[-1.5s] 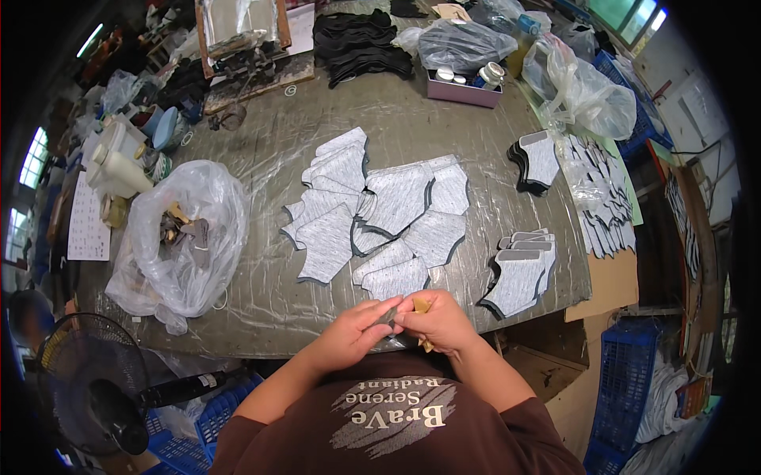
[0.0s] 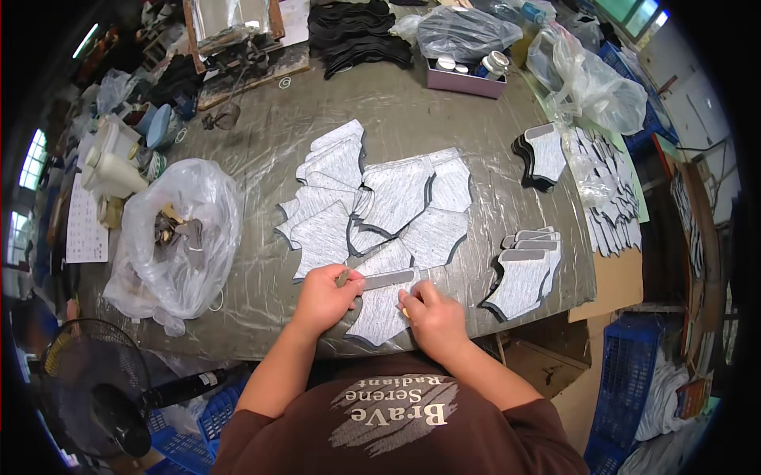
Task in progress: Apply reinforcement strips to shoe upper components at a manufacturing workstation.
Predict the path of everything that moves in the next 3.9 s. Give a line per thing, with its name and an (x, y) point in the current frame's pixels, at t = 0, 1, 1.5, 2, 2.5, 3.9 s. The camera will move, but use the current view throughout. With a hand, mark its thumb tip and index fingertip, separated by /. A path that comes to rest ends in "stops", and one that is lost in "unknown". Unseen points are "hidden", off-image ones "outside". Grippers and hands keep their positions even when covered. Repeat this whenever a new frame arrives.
bundle of tan-backed strips: (342, 278) (347, 282) (366, 294) (368, 302) (370, 311) (376, 322)
grey fabric shoe upper piece: (380, 310) (388, 309) (518, 277) (513, 251) (520, 244) (520, 244)
stack of reinforced grey uppers: (541, 243) (541, 243) (537, 238) (504, 270) (519, 269) (519, 269)
dark grey reinforcement strip: (386, 280) (392, 280) (527, 247) (517, 221) (524, 215) (524, 215)
left hand: (362, 284)/(360, 283) (363, 285)/(354, 282) (379, 303)/(374, 289) (354, 286)/(367, 274) (376, 326)/(385, 289) (381, 336)/(393, 296)
right hand: (404, 311)/(405, 299) (419, 296)/(422, 277) (560, 257)/(559, 242) (535, 267)/(548, 252) (428, 301)/(418, 299) (386, 318)/(385, 324)

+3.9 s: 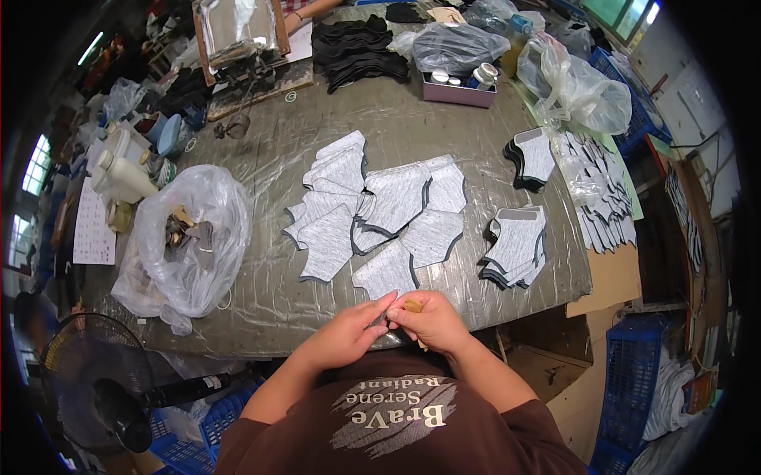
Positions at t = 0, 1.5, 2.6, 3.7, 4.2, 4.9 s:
bundle of tan-backed strips: (379, 318) (357, 323) (320, 309) (330, 292) hidden hidden
grey fabric shoe upper piece: (386, 273) (386, 273) (386, 273) (371, 313) (369, 314) (508, 260)
dark grey reinforcement strip: hidden (380, 344) (366, 284) (375, 286) (372, 285) (511, 233)
left hand: (384, 331)/(395, 292) (365, 324)/(369, 309) (339, 294)/(338, 291) (351, 291)/(349, 292) (349, 289)/(344, 286) (373, 240)/(381, 216)
right hand: (389, 313)/(388, 320) (390, 320)/(389, 326) (442, 303)/(439, 291) (398, 324)/(395, 316) (398, 325)/(396, 315) (536, 238)/(545, 217)

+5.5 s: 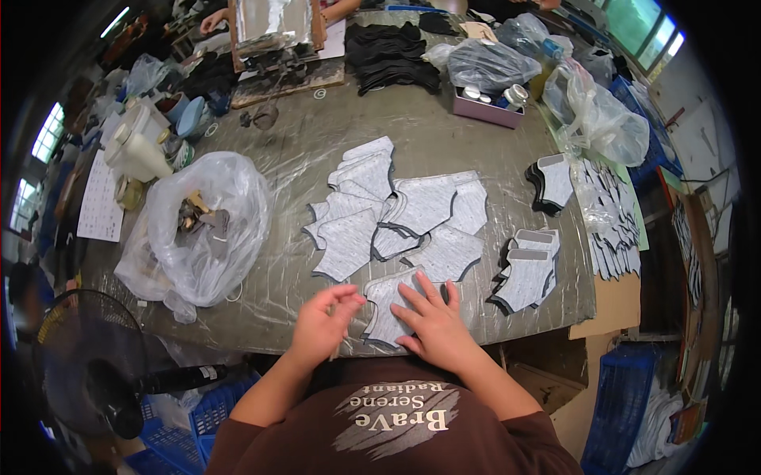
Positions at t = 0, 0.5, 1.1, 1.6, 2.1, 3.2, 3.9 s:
bundle of tan-backed strips: (332, 312) (377, 331) (391, 327) (365, 306) (366, 316) (345, 289) (358, 292)
dark grey reinforcement strip: hidden hidden hidden hidden (389, 323) (386, 293) (385, 293)
left hand: (359, 316)/(360, 298) (381, 342)/(386, 311) (392, 339)/(398, 305) (370, 308)/(379, 294) (382, 323)/(389, 307) (361, 298)/(358, 299) (361, 297)/(352, 297)
right hand: (402, 342)/(395, 310) (392, 331)/(392, 328) (395, 332)/(395, 335) (404, 314)/(399, 317) (406, 314)/(404, 315) (405, 323)/(406, 312) (407, 323)/(409, 311)

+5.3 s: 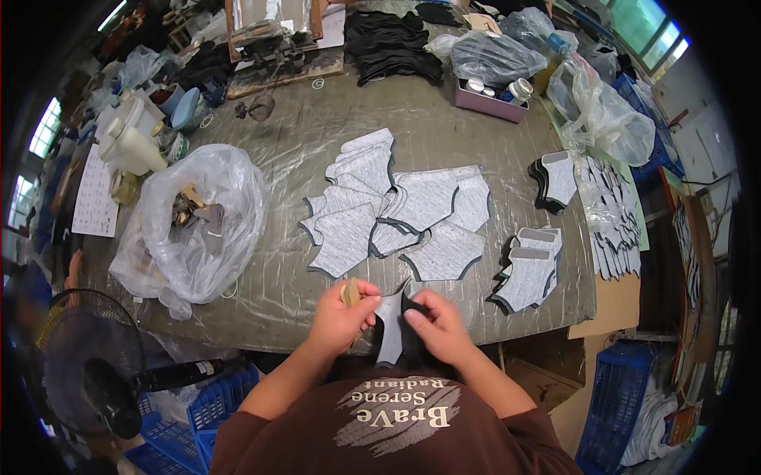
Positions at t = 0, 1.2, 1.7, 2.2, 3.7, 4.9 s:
bundle of tan-backed strips: (351, 294) (365, 304) (385, 310) (379, 307) (384, 309) (386, 312)
grey fabric shoe upper piece: (400, 325) (507, 274) stops
grey fabric shoe upper piece: (388, 323) (400, 307) (391, 291) stops
left hand: (375, 299)/(376, 295) (369, 313)/(378, 288) (381, 324)/(390, 292) (380, 319)/(393, 295) (383, 325)/(396, 291) (381, 324)/(398, 290)
right hand: (405, 318)/(412, 313) (422, 299)/(422, 294) (388, 317)/(387, 318) (390, 313)/(386, 315) (395, 308)/(393, 308) (395, 307)/(393, 312)

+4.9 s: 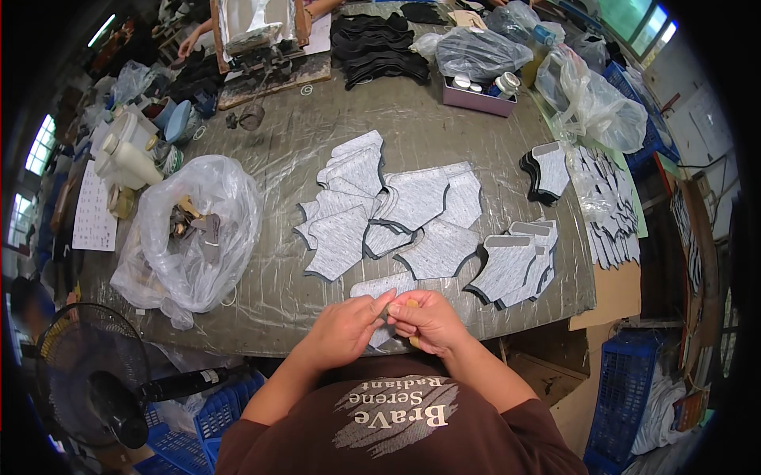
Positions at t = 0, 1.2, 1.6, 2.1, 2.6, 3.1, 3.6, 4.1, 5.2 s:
bundle of tan-backed strips: (383, 312) (348, 301) (329, 305) (308, 309) (334, 283) (336, 281) (350, 282) hidden (377, 312)
grey fabric shoe upper piece: (382, 286) (382, 286) (382, 286) (381, 310) (375, 314) (376, 314) (376, 312) (510, 270) (516, 268)
grey fabric shoe upper piece: (338, 241) (338, 241) (338, 241) (338, 241) (338, 241) (338, 241) (338, 241) (345, 235) (361, 289)
dark grey reinforcement strip: hidden (383, 325) (383, 319) (356, 287) (380, 287) (380, 287) (382, 284) (519, 240) (520, 241)
left hand: (379, 325)/(394, 290) (366, 307)/(371, 291) (370, 330)/(378, 324) (331, 306)/(326, 304) (354, 294)/(351, 292) (353, 294)/(351, 293) (354, 287)/(346, 287) (343, 241)/(338, 218) (392, 333)/(385, 277)
right hand: (392, 306)/(390, 312) (401, 305)/(402, 305) (405, 303)/(405, 302) (414, 294)/(418, 286) (397, 314)/(395, 306) (398, 314)/(396, 306) (400, 312)/(400, 303) (540, 250)/(543, 234) (381, 309)/(379, 313)

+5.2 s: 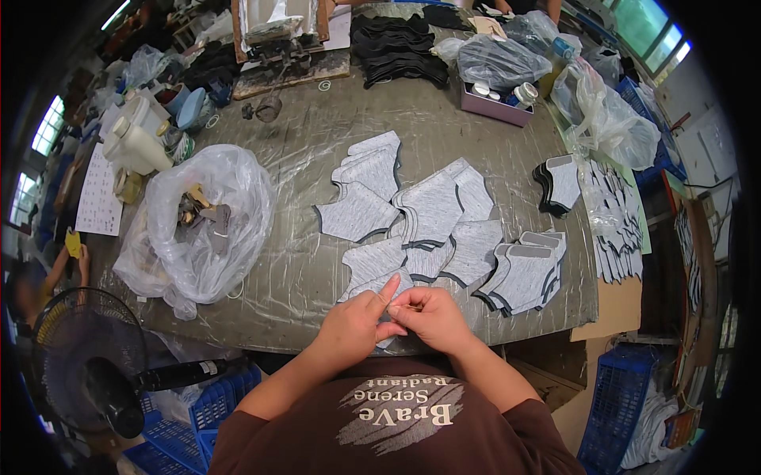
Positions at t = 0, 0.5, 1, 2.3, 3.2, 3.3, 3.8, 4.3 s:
bundle of tan-backed strips: (386, 313) (387, 312) (382, 309) (318, 312) (327, 305) (330, 305) (327, 299) (333, 296)
grey fabric shoe upper piece: (373, 290) (373, 290) (373, 290) (375, 313) stops
dark grey reinforcement strip: hidden hidden hidden (358, 289) (367, 275) (369, 275) (375, 287) (381, 287)
tan backing paper strip: hidden hidden hidden (374, 300) (385, 296) (383, 310) (385, 325) (384, 325)
left hand: (399, 335)/(397, 279) (401, 336)/(396, 278) (393, 320)/(396, 283) (330, 294)/(331, 293) (337, 280)/(338, 280) (342, 282)/(344, 281) (350, 287)/(347, 284) (356, 288)/(353, 289)
right hand: (390, 310)/(388, 314) (392, 310)/(388, 313) (394, 308)/(395, 309) (371, 319)/(385, 308) (389, 318)/(394, 302) (391, 324)/(394, 309) (399, 315)/(398, 306) (398, 315)/(397, 306)

